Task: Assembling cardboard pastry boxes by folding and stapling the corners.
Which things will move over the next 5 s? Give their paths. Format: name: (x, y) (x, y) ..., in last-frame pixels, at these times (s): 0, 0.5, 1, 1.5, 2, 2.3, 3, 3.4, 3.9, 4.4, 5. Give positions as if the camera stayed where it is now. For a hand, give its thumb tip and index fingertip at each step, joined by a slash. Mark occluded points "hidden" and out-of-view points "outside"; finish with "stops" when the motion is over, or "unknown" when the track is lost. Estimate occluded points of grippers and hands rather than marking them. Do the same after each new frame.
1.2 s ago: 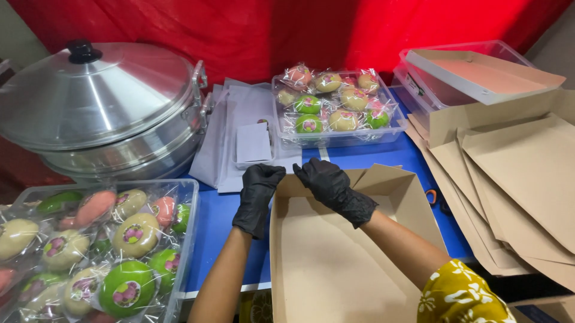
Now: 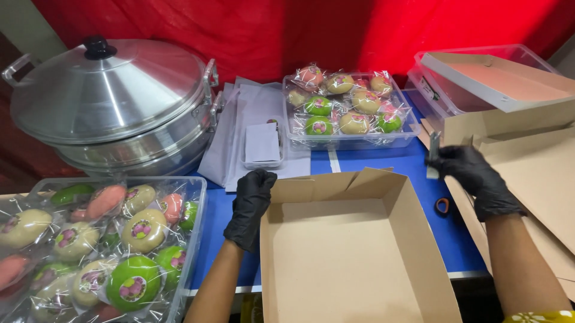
small metal stapler: (434, 154) (310, 157) (303, 158) (296, 160) (301, 162) (298, 164) (295, 166) (295, 166) (294, 163) (335, 137) (379, 164)
left hand: (272, 178)/(274, 180) (276, 172)/(275, 176) (275, 174)/(275, 178) (275, 173)/(276, 178) (286, 180)/(283, 171) (285, 184)/(283, 176) (289, 180)/(282, 179) (301, 187)/(295, 165) (301, 182)/(292, 155) (286, 171)/(284, 181) (337, 177)/(334, 166)
right hand: (424, 161)/(424, 155) (307, 161)/(303, 150) (295, 171)/(294, 157) (292, 171)/(289, 156) (290, 173)/(290, 159) (289, 176)/(290, 165) (286, 173)/(286, 167) (293, 176)/(295, 171) (290, 174)/(296, 173) (325, 136)/(324, 128) (375, 173)/(382, 162)

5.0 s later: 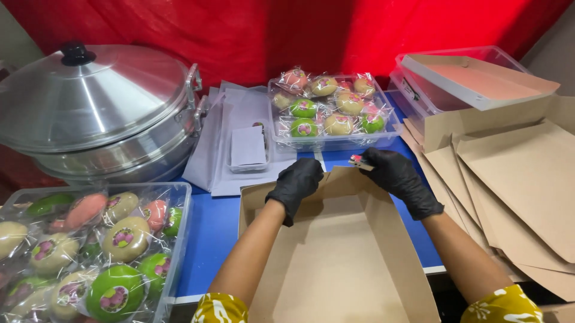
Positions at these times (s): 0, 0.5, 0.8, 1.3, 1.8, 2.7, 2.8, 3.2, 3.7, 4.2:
brown cardboard pastry box: (328, 254) (328, 252) (325, 252) (324, 252) (321, 254) (322, 256) (323, 256) (326, 254) (324, 255) (322, 264)
small metal stapler: (362, 162) (349, 171) (361, 168) (387, 150) (372, 151) (350, 163) (351, 163) (353, 165) (351, 167) (355, 169)
left hand: (322, 176)/(319, 166) (339, 183)/(336, 175) (330, 182)/(331, 179) (342, 171)/(339, 171) (340, 178)/(336, 174) (342, 183)/(337, 173) (344, 184)/(338, 170) (351, 186)/(343, 168) (345, 189)/(341, 169) (269, 184)/(268, 172)
right hand: (359, 172)/(365, 160) (350, 178)/(351, 168) (356, 175)/(360, 166) (392, 138)/(375, 137) (359, 156)/(360, 149) (342, 173)/(345, 171) (341, 173)/(345, 171) (341, 173)/(346, 171) (342, 176)/(348, 175) (337, 178)/(343, 173)

